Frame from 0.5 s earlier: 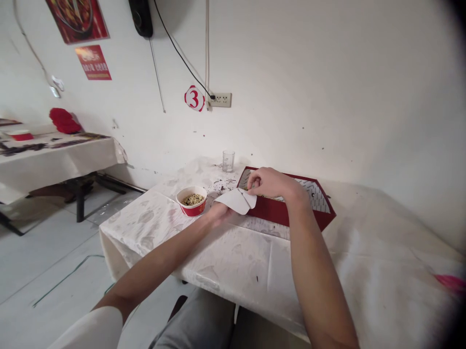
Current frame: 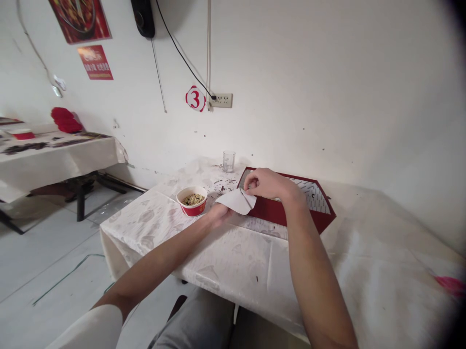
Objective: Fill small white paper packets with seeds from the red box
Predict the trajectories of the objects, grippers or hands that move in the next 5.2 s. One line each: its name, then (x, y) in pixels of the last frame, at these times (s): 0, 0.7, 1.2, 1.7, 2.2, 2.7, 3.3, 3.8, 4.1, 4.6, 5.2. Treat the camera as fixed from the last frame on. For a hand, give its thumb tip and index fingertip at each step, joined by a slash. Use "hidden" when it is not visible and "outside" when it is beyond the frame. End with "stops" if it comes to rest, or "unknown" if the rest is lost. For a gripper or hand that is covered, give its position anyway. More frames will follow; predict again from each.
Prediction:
white paper tissue: (237, 201) (232, 198) (230, 197) (229, 198) (228, 198) (228, 203) (235, 229) (247, 228) (247, 227) (249, 224) (252, 217)
left hand: (239, 195)/(240, 189) (237, 194)/(236, 187) (236, 194)/(235, 185) (234, 191)/(235, 185) (231, 195)/(233, 184) (232, 193)/(237, 193) (240, 208)/(241, 212) (244, 212)/(246, 210) unknown
right hand: (251, 194)/(246, 193) (247, 192)/(240, 192) (243, 191)/(237, 191) (238, 193)/(235, 191) (236, 191)/(235, 193) (238, 199)/(235, 200) (197, 195)/(197, 196) (237, 176)/(236, 176) unknown

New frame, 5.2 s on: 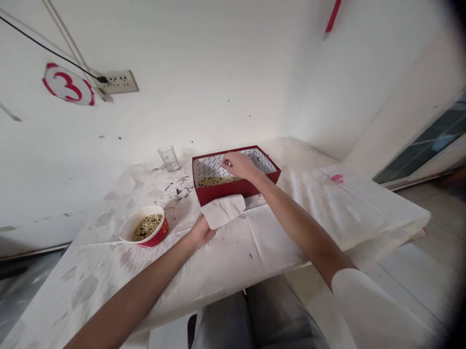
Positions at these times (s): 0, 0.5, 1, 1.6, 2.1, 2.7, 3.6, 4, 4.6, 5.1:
left hand: (223, 210)/(223, 199) (226, 214)/(222, 206) (226, 215)/(220, 201) (230, 222)/(225, 205) (226, 215)/(220, 201) (226, 215)/(221, 202) (216, 211)/(214, 214) (224, 213)/(222, 204) (222, 214)/(221, 202) (219, 210)/(218, 198)
right hand: (222, 167)/(222, 169) (228, 209)/(226, 207) (230, 216)/(226, 208) (234, 201)/(233, 203) (233, 205)/(230, 206) (228, 209)/(226, 208) (146, 224)/(141, 226) (213, 182)/(214, 179) (217, 188)/(220, 184) (217, 176)/(221, 177)

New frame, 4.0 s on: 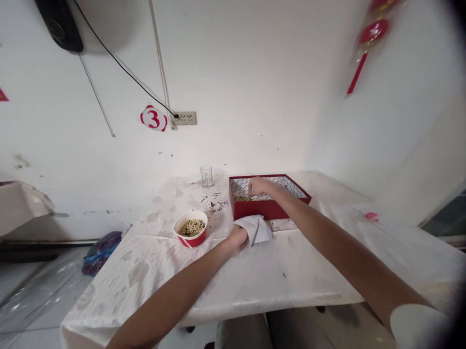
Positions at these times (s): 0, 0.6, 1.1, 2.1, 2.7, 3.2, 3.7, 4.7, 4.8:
right hand: (249, 198)/(250, 196) (250, 204)/(252, 201) (259, 191)/(260, 193) (265, 214)/(261, 209) (271, 207)/(267, 211) (268, 212)/(265, 215) (264, 216)/(261, 219) (198, 224)/(196, 226) (199, 220)/(196, 222)

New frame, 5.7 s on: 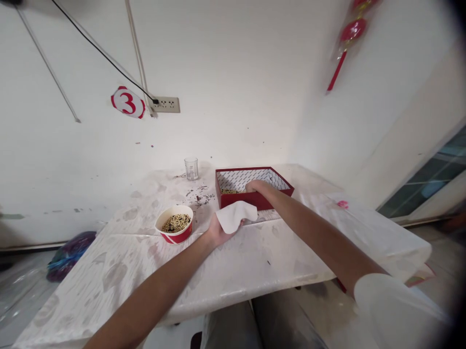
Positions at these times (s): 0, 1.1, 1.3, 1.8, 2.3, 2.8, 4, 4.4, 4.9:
left hand: (232, 209)/(239, 206) (242, 215)/(241, 207) (243, 217)/(240, 207) (241, 213)/(239, 205) (246, 218)/(242, 210) (244, 220)/(241, 211) (243, 214)/(239, 208) (242, 216)/(240, 207) (241, 217)/(240, 208)
right hand: (251, 201)/(251, 199) (244, 211)/(241, 210) (244, 213)/(243, 208) (249, 208)/(246, 203) (247, 213)/(246, 209) (250, 208)/(250, 206) (253, 203)/(253, 203) (251, 206)/(251, 207) (245, 213)/(242, 213)

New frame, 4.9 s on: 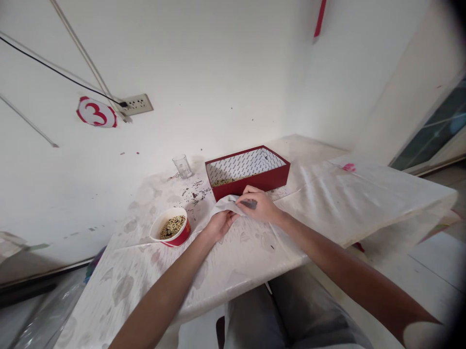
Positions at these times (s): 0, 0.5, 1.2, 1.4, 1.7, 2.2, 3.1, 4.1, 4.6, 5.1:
white paper tissue: (229, 205) (230, 206) (228, 206) (227, 206) (247, 203) (235, 211) (238, 212) (233, 210) (232, 212) (233, 216)
left hand: (236, 208)/(235, 198) (236, 208)/(236, 198) (235, 207)/(239, 206) (236, 208)/(240, 206) (226, 202)/(228, 202) (241, 212)/(237, 207) (239, 208)/(237, 199) (238, 209)/(237, 201) (239, 217)/(235, 207) (242, 214)/(242, 211)
right hand: (239, 204)/(235, 204) (238, 205)/(235, 203) (237, 207)/(234, 209) (238, 204)/(236, 205) (192, 215)/(189, 216) (215, 181)/(213, 181) (241, 182)/(242, 182) (240, 201)/(236, 199) (243, 204)/(242, 202) (244, 209)/(249, 203)

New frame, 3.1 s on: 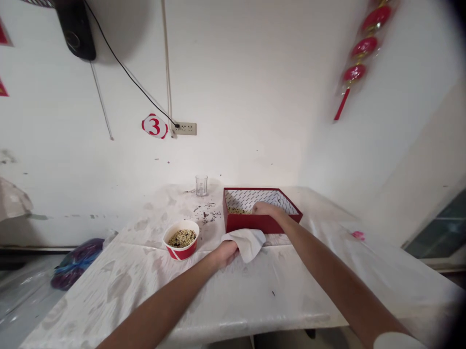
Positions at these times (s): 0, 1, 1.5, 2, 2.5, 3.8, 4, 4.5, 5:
white paper tissue: (247, 242) (243, 238) (242, 240) (242, 244) (239, 242) (239, 240) (237, 238) (238, 236) (238, 235)
left hand: (249, 238)/(248, 229) (248, 239)/(247, 231) (247, 247)/(245, 236) (252, 245)/(251, 243) (246, 240)/(244, 232) (245, 237)/(240, 233) (245, 237)/(240, 233) (248, 238)/(242, 235) (250, 241)/(244, 234)
right hand: (255, 215)/(256, 214) (252, 232)/(249, 229) (254, 235)/(254, 233) (255, 240)/(260, 236) (260, 230)/(265, 237) (259, 241)/(255, 238) (253, 237)/(250, 234) stops

